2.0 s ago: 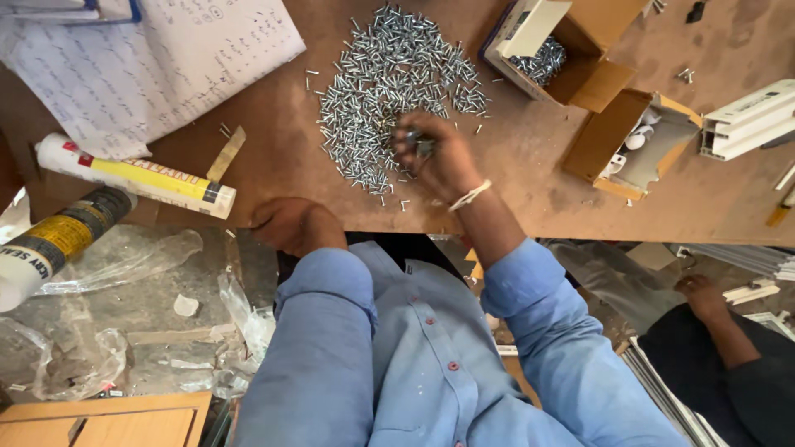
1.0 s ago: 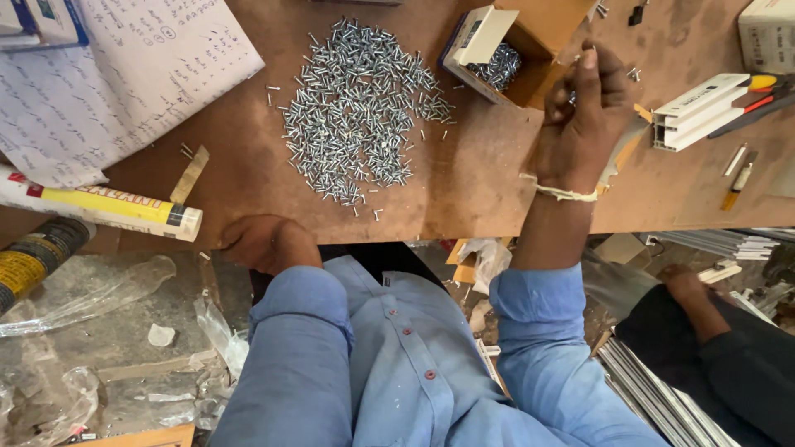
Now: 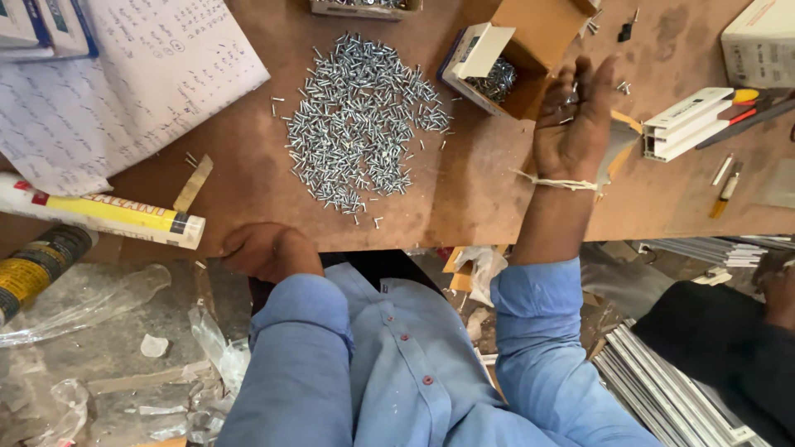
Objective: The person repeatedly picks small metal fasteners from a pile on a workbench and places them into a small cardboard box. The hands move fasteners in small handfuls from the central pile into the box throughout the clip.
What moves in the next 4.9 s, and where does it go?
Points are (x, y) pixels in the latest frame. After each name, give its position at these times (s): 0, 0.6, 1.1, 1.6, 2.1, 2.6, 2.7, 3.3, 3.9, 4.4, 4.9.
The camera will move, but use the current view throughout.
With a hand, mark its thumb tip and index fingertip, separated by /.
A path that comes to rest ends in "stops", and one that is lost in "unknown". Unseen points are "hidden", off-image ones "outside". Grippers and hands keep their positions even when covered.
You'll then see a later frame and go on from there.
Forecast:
handful of small silver screws: (570, 102) (565, 117) (565, 104) (584, 84) (611, 81) (616, 78) (616, 78) (622, 78) hidden hidden hidden
handful of small silver screws: hidden hidden hidden hidden hidden hidden hidden hidden hidden (424, 139) (382, 146)
right hand: (613, 64)/(584, 59) (583, 78)/(577, 75) (591, 83)/(577, 51) (574, 77)/(591, 51) (611, 76)/(628, 57) (631, 76)/(635, 62) (632, 75)/(634, 62) (648, 77)/(629, 68) (381, 194)/(378, 128) (432, 136)/(425, 128) (382, 144)/(371, 135)

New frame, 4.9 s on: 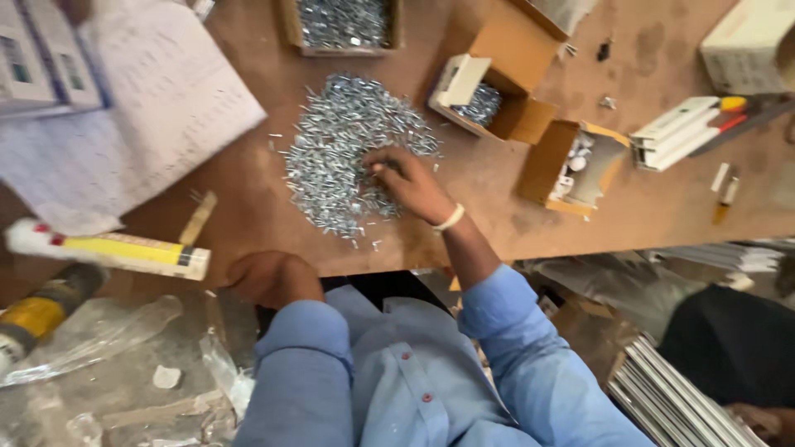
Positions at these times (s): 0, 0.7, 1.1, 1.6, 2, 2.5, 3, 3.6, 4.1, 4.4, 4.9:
handful of small silver screws: (376, 171) (407, 158) (536, 100) (556, 97) (554, 86) (563, 99) (574, 103) (578, 103) hidden hidden hidden
left hand: (223, 279)/(241, 280) (222, 278)/(228, 286) (216, 281)/(224, 287) (214, 281)/(222, 288) (216, 282)/(223, 290) (214, 280)/(219, 289) (218, 277)/(222, 286) (218, 275)/(221, 286) (225, 271)/(215, 290) (228, 269)/(229, 277) (221, 279)/(242, 276)
right hand: (376, 170)/(365, 161) (407, 164)/(394, 150) (530, 110)/(536, 79) (544, 75)/(540, 73) (545, 92)/(553, 64) (557, 102)/(571, 69) (575, 111)/(582, 82) (576, 111)/(583, 81) (525, 113)/(533, 92) (346, 196)/(347, 136) (329, 176)/(331, 142)

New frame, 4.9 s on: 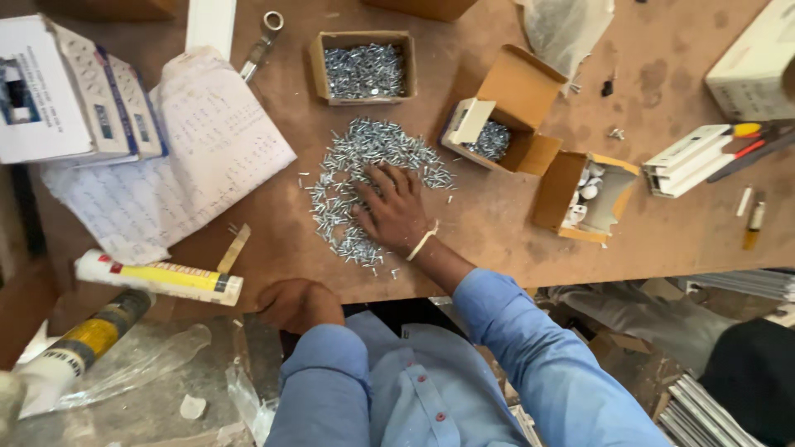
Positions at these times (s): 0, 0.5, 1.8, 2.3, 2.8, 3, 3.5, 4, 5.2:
large handful of small silver screws: hidden hidden (413, 295) (487, 392) (474, 371) (470, 364) (451, 354) (413, 348) (386, 380)
left hand: (253, 309)/(272, 306) (251, 306)/(264, 307) (292, 285)/(287, 293) (410, 333)/(463, 318) (457, 343)/(491, 338) (440, 314)/(467, 313) (425, 304)/(444, 311) (400, 321)/(426, 314) (359, 354)/(378, 348)
right hand: (352, 213)/(354, 182) (357, 207)/(368, 199) (410, 273)/(406, 282) (500, 379)/(479, 380) outside outside outside/(439, 438) (430, 403)/(434, 362) (568, 161)/(576, 150)

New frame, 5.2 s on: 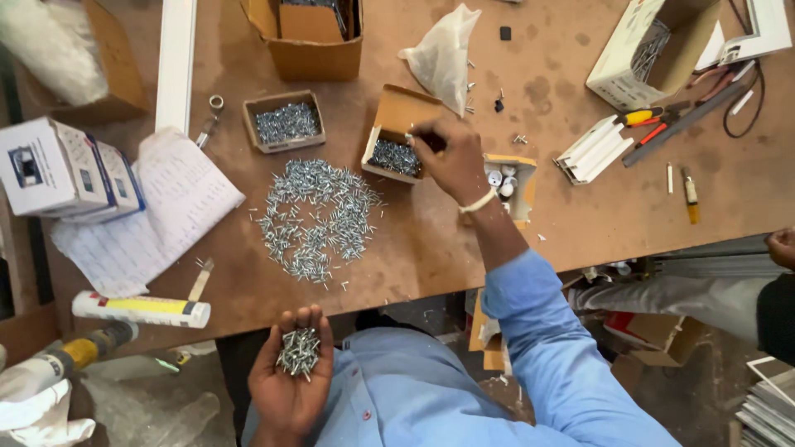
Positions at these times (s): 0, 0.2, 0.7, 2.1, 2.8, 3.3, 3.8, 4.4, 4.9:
large handful of small silver screws: (298, 351) (312, 359) (338, 342) (356, 339) (353, 343) (352, 346) (351, 342) (351, 342) (350, 335)
left hand: (273, 331)/(285, 320) (286, 335)/(298, 324) (318, 318)/(337, 307) (339, 313)/(365, 300) (335, 316)/(359, 313) (335, 318)/(359, 315) (333, 316)/(356, 315) (333, 316)/(357, 315) (329, 309)/(356, 290)
right hand: (414, 142)/(418, 133) (409, 128)/(408, 119) (412, 124)/(410, 116) (409, 258)/(405, 246) (435, 135)/(437, 130) (432, 132)/(432, 125) (435, 121)/(439, 116) (439, 123)/(440, 114) (430, 190)/(431, 186)

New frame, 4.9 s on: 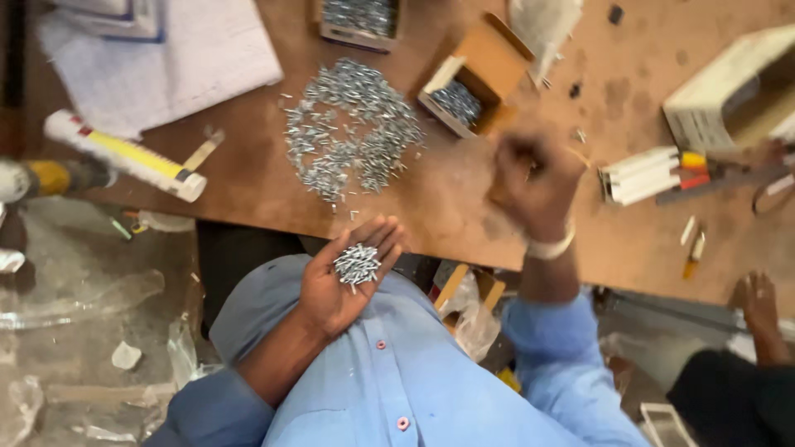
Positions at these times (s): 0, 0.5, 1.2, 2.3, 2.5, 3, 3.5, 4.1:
large handful of small silver screws: (356, 264) (359, 220) (377, 226) (459, 213) (459, 199) (442, 202) (464, 207) (454, 180)
left hand: (344, 231)/(378, 223) (342, 214)/(376, 188) (401, 225)/(414, 199) (345, 221)/(342, 201) (330, 230)/(325, 212) (407, 215)/(411, 187) (426, 204)/(439, 167) (392, 209)/(403, 178)
right hand: (499, 149)/(502, 145) (397, 179)/(354, 172) (394, 197)/(374, 191) (481, 185)/(477, 201) (482, 180)/(474, 169) (468, 183)/(454, 159) (485, 182)/(471, 196) (476, 166)/(471, 149)

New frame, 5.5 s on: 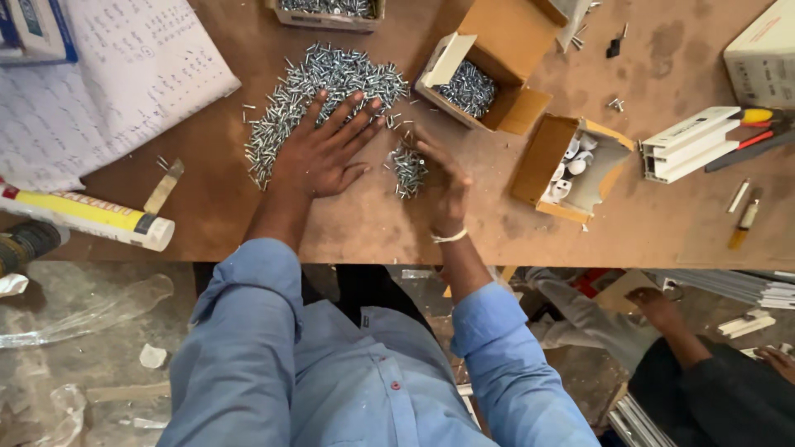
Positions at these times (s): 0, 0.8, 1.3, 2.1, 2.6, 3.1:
small bunch of silver screws: hidden hidden hidden hidden (445, 185) (482, 146)
left hand: (368, 166)/(380, 115) (254, 186)/(221, 159) (248, 178)/(218, 153) stops
right hand: (469, 173)/(423, 140) (417, 184)/(438, 151) (453, 170)/(457, 157) (412, 196)/(415, 185) (451, 175)/(441, 180) (483, 159)/(471, 131)

